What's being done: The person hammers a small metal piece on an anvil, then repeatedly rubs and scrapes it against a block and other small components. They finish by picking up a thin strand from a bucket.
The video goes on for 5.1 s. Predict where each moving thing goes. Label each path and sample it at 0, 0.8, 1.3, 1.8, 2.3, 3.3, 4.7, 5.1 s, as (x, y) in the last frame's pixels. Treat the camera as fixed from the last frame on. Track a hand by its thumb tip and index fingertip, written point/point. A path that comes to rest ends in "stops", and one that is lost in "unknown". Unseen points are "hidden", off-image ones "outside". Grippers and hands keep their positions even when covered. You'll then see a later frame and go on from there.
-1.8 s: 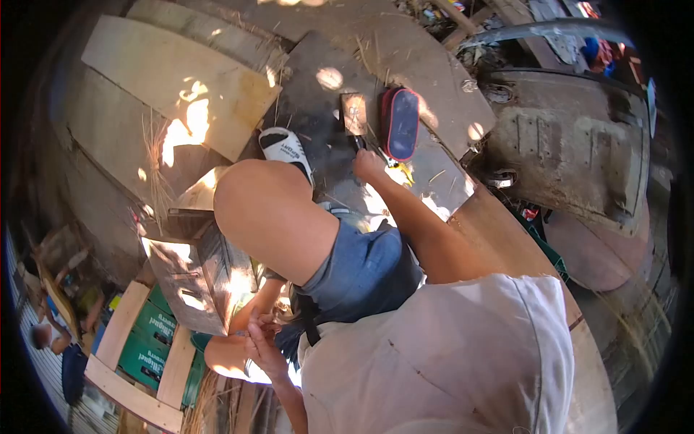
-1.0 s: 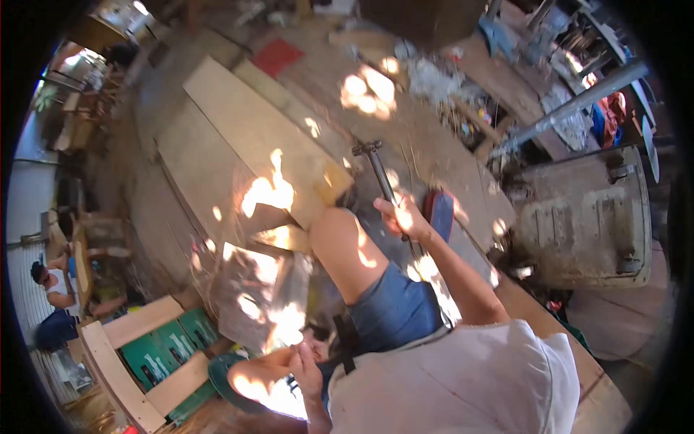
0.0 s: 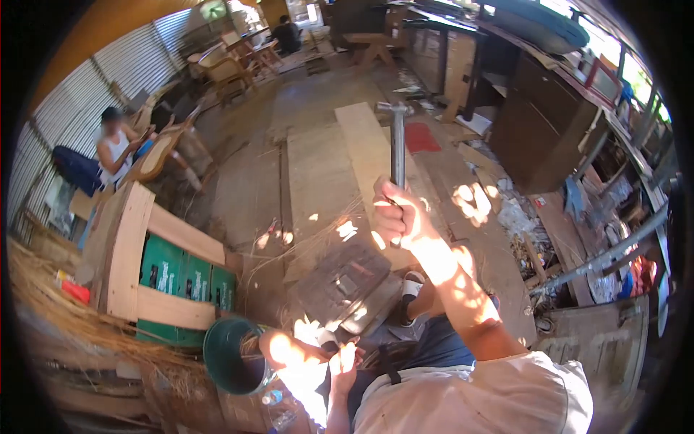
metal claw hammer: (398, 155) (327, 164) hidden hidden hidden hidden hidden hidden
small knife with wooden handle: (334, 222) (265, 275) (290, 269) (362, 302) (391, 310) (369, 331) (338, 340) (320, 357)
left hand: (351, 347)/(357, 340) (355, 349)/(360, 358) (355, 344)/(358, 337) (371, 345)/(368, 337) (391, 307)/(391, 299) (363, 323)/(363, 313) (295, 335)/(306, 331) (285, 337)/(297, 331)
right hand: (396, 181)/(394, 201) (330, 207)/(340, 207) (472, 279)/(470, 281) (496, 311)/(493, 313) (479, 288)/(476, 289) (380, 328)/(375, 330) (340, 335)/(337, 337) (322, 350)/(319, 352)

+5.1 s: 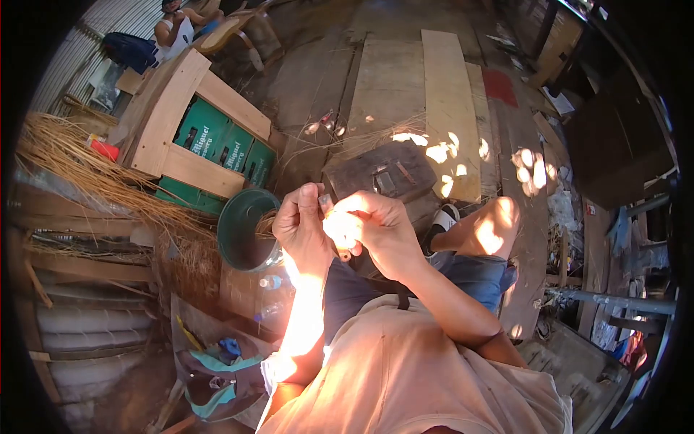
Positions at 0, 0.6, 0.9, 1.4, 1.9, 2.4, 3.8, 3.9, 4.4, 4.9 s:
small knife with wooden handle: (334, 226) (333, 234) (329, 237) (332, 238) (342, 235) (347, 237) (351, 239) (351, 237) (358, 229) (358, 232)
left hand: (304, 191)/(320, 190) (298, 196)/(320, 194) (304, 210)/(313, 197) (326, 213)/(325, 207) (323, 198)/(330, 198) (341, 203)/(347, 209) (338, 208)/(349, 215) (333, 206)/(347, 210) (341, 220)/(345, 198) (343, 221)/(348, 200)
right hand: (340, 216)/(336, 217) (331, 225)/(325, 227) (332, 221)/(326, 225) (343, 223)/(341, 219) (345, 231)/(336, 226) (348, 225)/(342, 227) (348, 229)/(347, 235) (350, 228)/(348, 232) (362, 219)/(354, 220) (362, 220)/(355, 220)

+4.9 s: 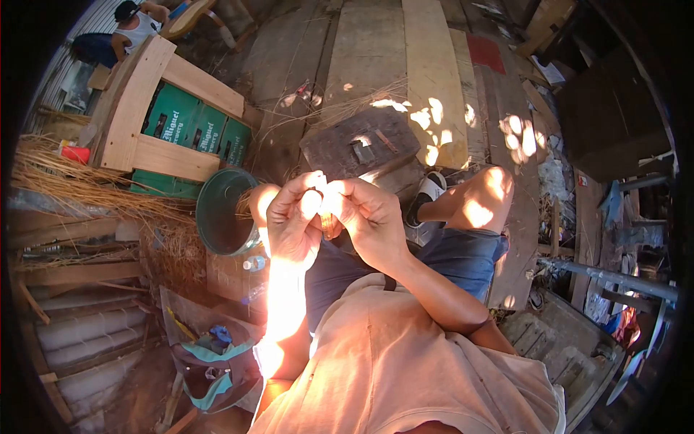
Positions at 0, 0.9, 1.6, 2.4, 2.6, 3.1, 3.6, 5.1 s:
small knife with wooden handle: (327, 214) (334, 207) (330, 204) (345, 186) (346, 185) (349, 185) (345, 194) (366, 161)
left hand: (309, 203)/(314, 177) (319, 205)/(317, 171) (312, 187)/(306, 168) (316, 179)/(315, 170) (328, 181)/(321, 164) (337, 181)/(323, 155) (322, 169)/(328, 163) (360, 163)/(351, 139)
right hand: (331, 200)/(322, 200) (338, 188)/(325, 185) (341, 194)/(335, 198) (345, 200)/(347, 194) (347, 195)/(348, 191) (349, 195)/(349, 188) (353, 194)/(346, 188) (372, 164)/(369, 151)

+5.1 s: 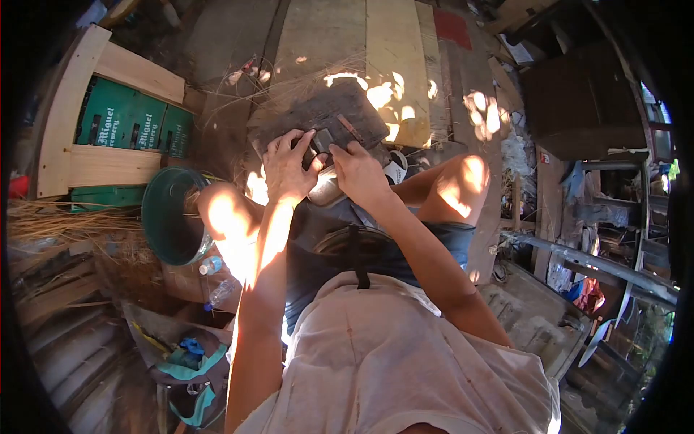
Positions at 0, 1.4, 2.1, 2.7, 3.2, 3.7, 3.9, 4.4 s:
small knife with wooden handle: (331, 157) (327, 146) (332, 153) (329, 147) (331, 153) (330, 151) (325, 140) (339, 138)

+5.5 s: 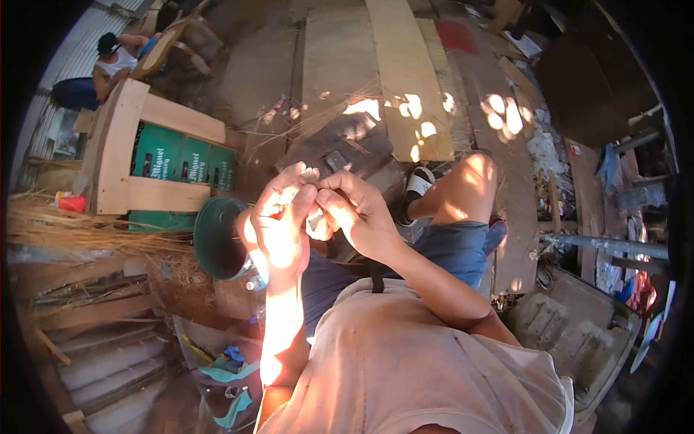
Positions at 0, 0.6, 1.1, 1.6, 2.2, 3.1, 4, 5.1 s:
small knife with wooden handle: (317, 206) (246, 251) (247, 272) (248, 263) (252, 259) (281, 218) (338, 167) (339, 169)
left hand: (299, 191)/(303, 170) (225, 244)/(201, 216) (211, 227)/(238, 221) (217, 231)/(235, 221) (222, 230)/(241, 217) (253, 201)/(259, 190) (332, 174)/(323, 153) (330, 175)/(322, 153)
right hand: (323, 195)/(317, 196) (251, 249)/(245, 248) (250, 271)/(244, 278) (252, 263)/(244, 263) (259, 261)/(253, 256) (292, 219)/(285, 213) (350, 184)/(341, 161) (349, 183)/(341, 163)

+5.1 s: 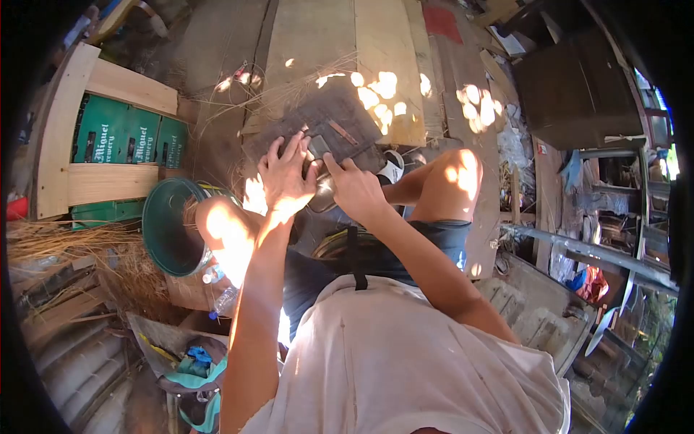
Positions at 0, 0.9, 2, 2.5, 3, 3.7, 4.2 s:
small knife with wooden handle: (325, 159) (326, 160) (153, 251) (151, 237) (150, 221) (336, 155) (324, 162)
left hand: (313, 165)/(305, 138) (315, 168)/(308, 142) (156, 259)/(158, 259) (196, 236)/(197, 237) (155, 231)/(158, 229) (311, 169)/(297, 135) (315, 163)/(309, 139)
right hand: (336, 176)/(328, 152) (338, 175)/(329, 150) (177, 237)/(175, 230) (184, 212)/(173, 204) (177, 219)/(173, 209) (346, 160)/(341, 144) (335, 185)/(331, 156)

